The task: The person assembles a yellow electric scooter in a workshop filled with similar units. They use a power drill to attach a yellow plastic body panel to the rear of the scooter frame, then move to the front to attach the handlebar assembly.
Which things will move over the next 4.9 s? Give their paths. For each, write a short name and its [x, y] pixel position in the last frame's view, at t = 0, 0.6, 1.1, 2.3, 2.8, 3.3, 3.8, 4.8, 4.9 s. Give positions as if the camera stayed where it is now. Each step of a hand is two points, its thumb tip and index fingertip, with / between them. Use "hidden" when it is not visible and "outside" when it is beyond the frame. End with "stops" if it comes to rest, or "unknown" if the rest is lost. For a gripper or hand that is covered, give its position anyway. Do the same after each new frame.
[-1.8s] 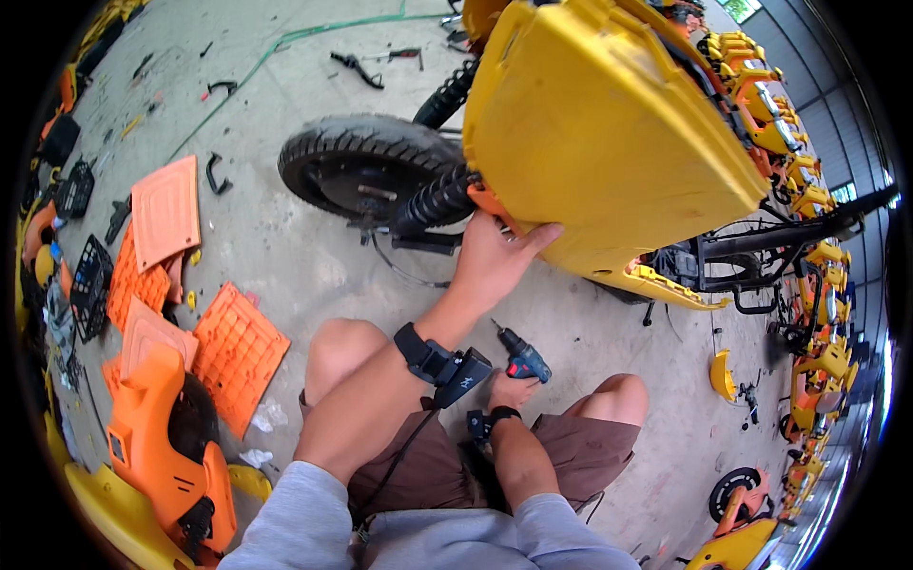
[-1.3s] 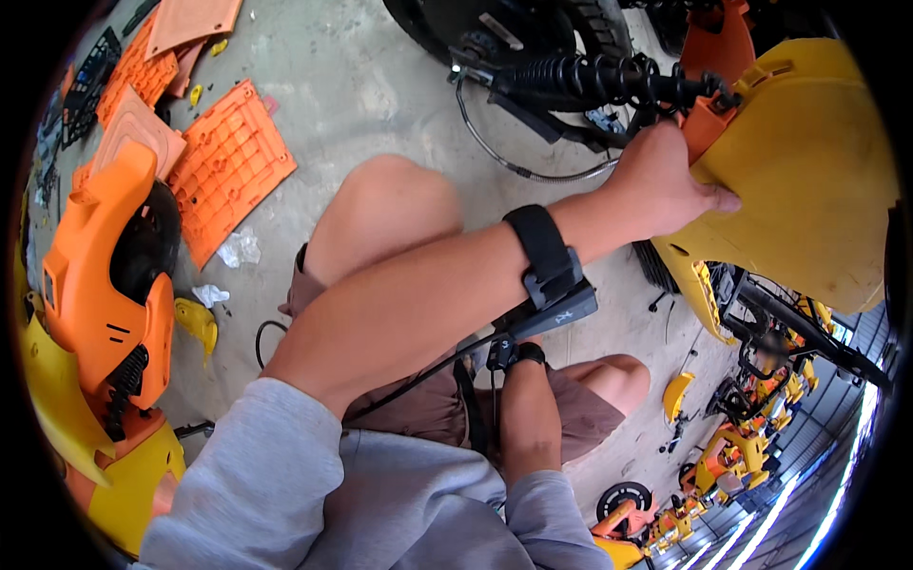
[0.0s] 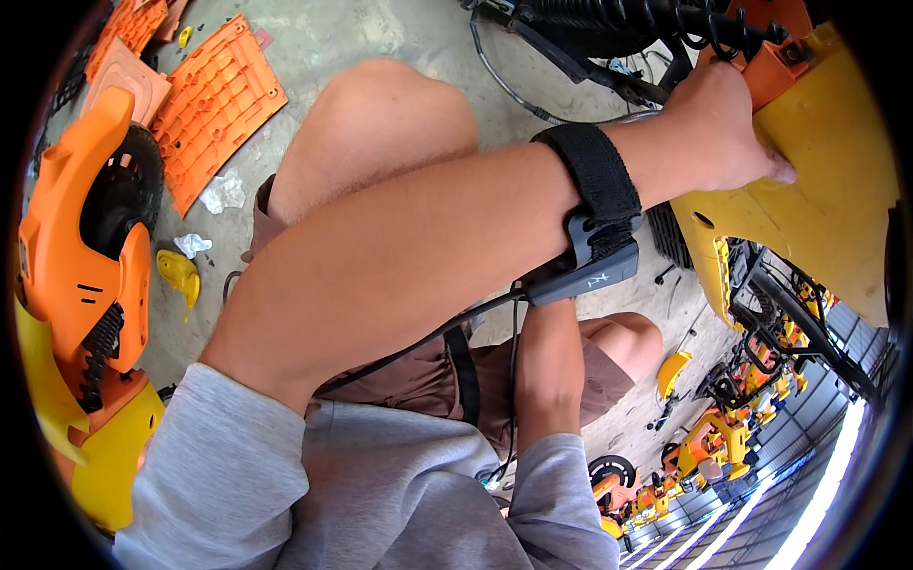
cordless power drill: hidden hidden hidden hidden [584, 225] [545, 213] [531, 213] [650, 436] [657, 464]
left hand: [775, 189]/[744, 125] [775, 186]/[750, 125] [778, 186]/[735, 105] [776, 186]/[731, 90] [765, 185]/[749, 119] [729, 174]/[715, 104] [679, 174]/[661, 93] [287, 405]/[288, 415] [221, 426]/[229, 432]
right hand: [596, 189]/[567, 180] [593, 181]/[564, 174] [598, 191]/[569, 187] [601, 191]/[572, 181] [593, 196]/[559, 197] [506, 212]/[505, 215] [498, 210]/[490, 214] [602, 437]/[604, 427] [609, 456]/[611, 445]

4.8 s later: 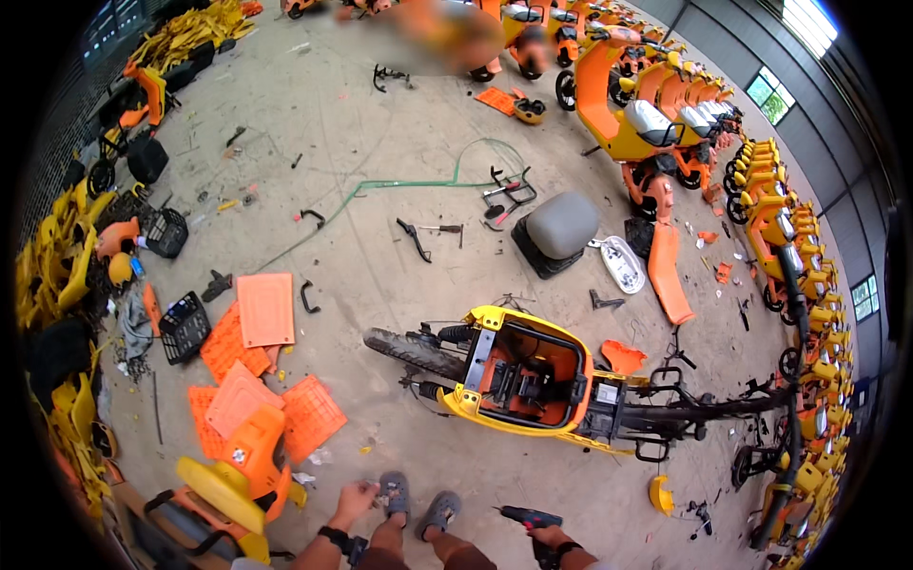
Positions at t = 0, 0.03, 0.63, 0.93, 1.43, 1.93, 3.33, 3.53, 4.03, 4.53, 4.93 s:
cordless power drill: [532, 520] [541, 530] hidden hidden hidden hidden hidden hidden hidden hidden [549, 477]
left hand: [379, 487]/[378, 494] [368, 485]/[366, 492] [371, 456]/[364, 450] [425, 447]/[411, 438] [339, 485]/[332, 489] outside [333, 565]/[335, 563] [327, 565]/[327, 562] outside outside [310, 557]/[313, 558]

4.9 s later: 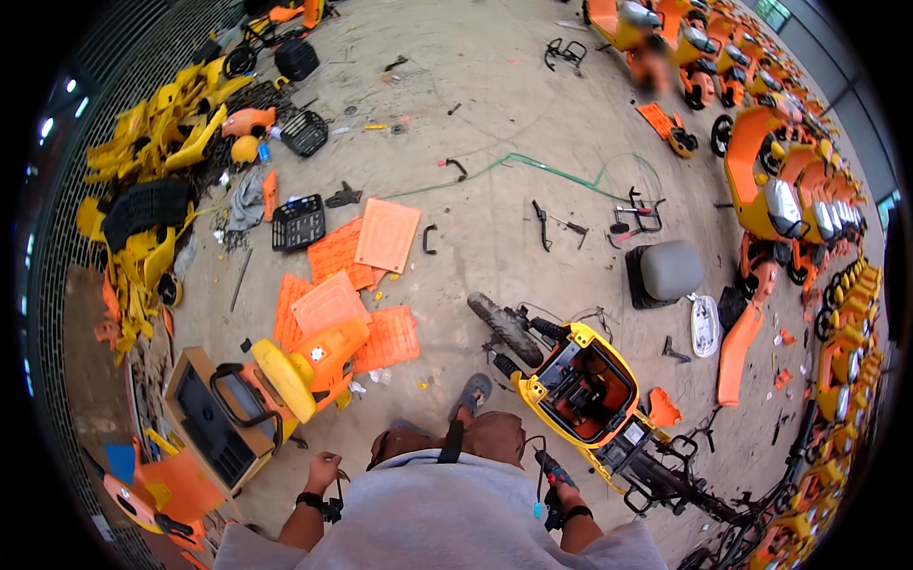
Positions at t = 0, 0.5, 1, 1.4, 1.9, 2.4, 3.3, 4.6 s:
cordless power drill: [553, 473] [536, 473] [504, 487] [524, 462] [542, 437] [540, 436] [538, 439] [530, 405]
left hand: [338, 458]/[339, 459] [347, 364]/[347, 367] [388, 262]/[388, 267] [412, 228]/[411, 232] [425, 231]/[422, 230] [469, 236]/[466, 236] [463, 238]/[460, 239] [438, 201]/[434, 205]
right hand: [551, 483]/[552, 488] [530, 481]/[527, 488] [498, 487]/[487, 491] [513, 457]/[502, 462] [525, 421]/[524, 437] [519, 426]/[523, 445] [520, 428]/[520, 446] [510, 395]/[521, 416]

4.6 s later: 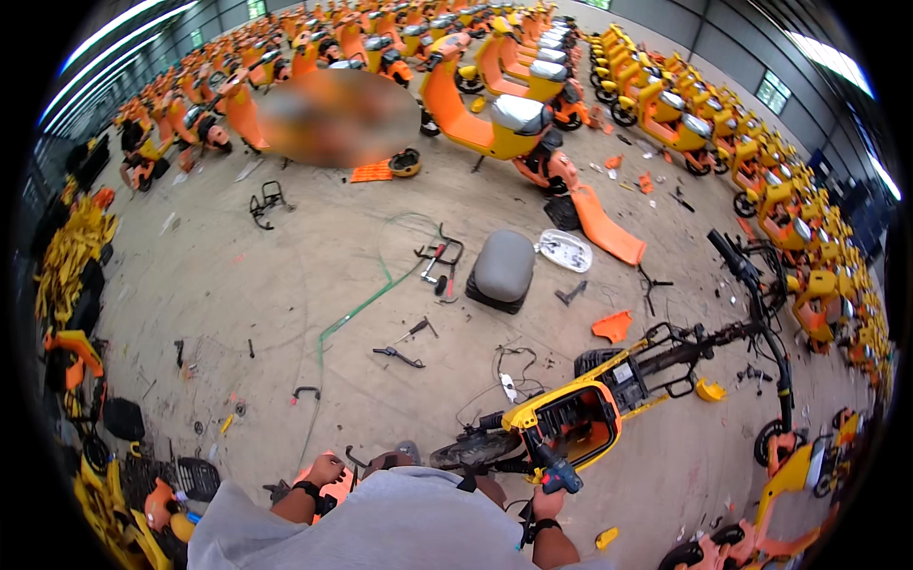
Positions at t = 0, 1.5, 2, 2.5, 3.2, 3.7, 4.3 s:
cordless power drill: [556, 473] [477, 502] [441, 514] [458, 465] [438, 425] [425, 397] [410, 375]
left hand: [342, 462]/[343, 465] [267, 416]/[269, 419] [273, 365]/[275, 370] [336, 311]/[334, 315] [459, 246]/[455, 251] [506, 234]/[502, 236] [564, 225]/[561, 226]
right hand: [540, 487]/[561, 483] [454, 511]/[460, 516] [420, 517]/[426, 527] [441, 462]/[440, 470] [390, 446]/[375, 460] [417, 380]/[411, 384] [413, 358]/[409, 361]

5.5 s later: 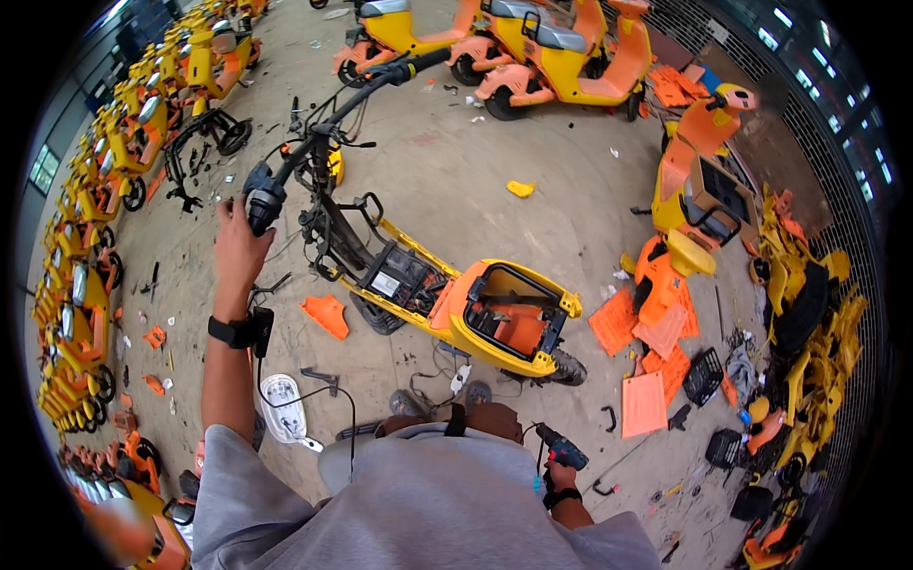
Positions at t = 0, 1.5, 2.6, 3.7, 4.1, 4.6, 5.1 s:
cordless power drill: [562, 450] [580, 407] [536, 498] [545, 474] [545, 474] hidden hidden
partly assembled yellow scooter: [464, 302] [464, 303] [460, 297] [461, 296] [450, 308] [456, 324] [456, 337]
left hand: [268, 229]/[243, 199] [237, 240]/[228, 239] [240, 234]/[232, 238] [252, 232]/[241, 237] [251, 251]/[242, 257] [264, 253]/[256, 251] [242, 287]/[234, 284]
right hand: [547, 463]/[553, 461] [574, 409]/[572, 411] [530, 506]/[538, 514] [520, 510]/[517, 513] [538, 319]/[553, 327] [551, 319]/[560, 332] [550, 327]/[558, 339]

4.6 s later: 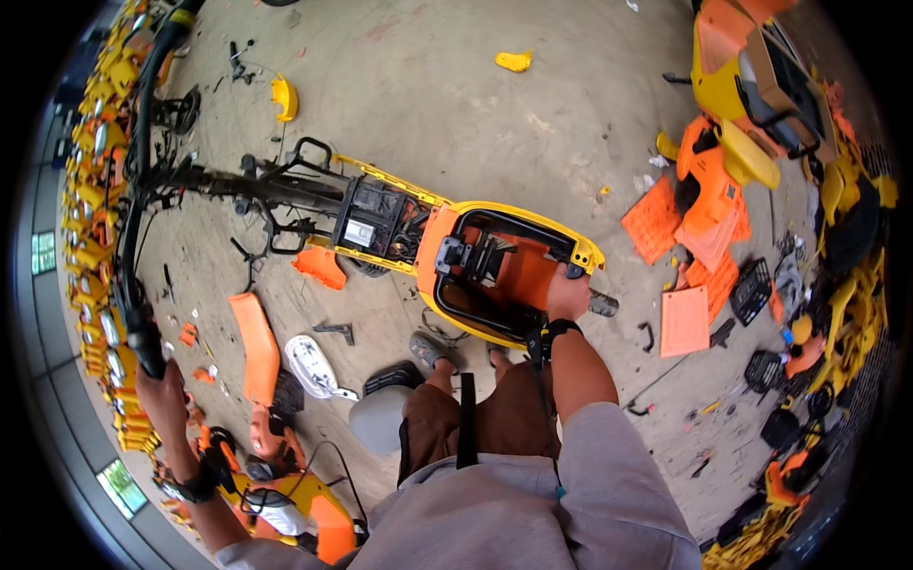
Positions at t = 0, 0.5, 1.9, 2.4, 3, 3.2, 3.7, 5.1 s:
partly assembled yellow scooter: [456, 256] [456, 263] [462, 271] [406, 303] [421, 334] [410, 335] [407, 349] [365, 399]
left hand: [167, 360]/[161, 360] [175, 385]/[169, 384] [173, 373]/[167, 369] [140, 358]/[131, 345] [141, 344]/[131, 329] [143, 350]/[134, 336] [143, 359]/[135, 347] [162, 352]/[156, 339]
right hand: [564, 268]/[579, 281] [562, 283]/[574, 295] [557, 274]/[574, 285] outside unknown

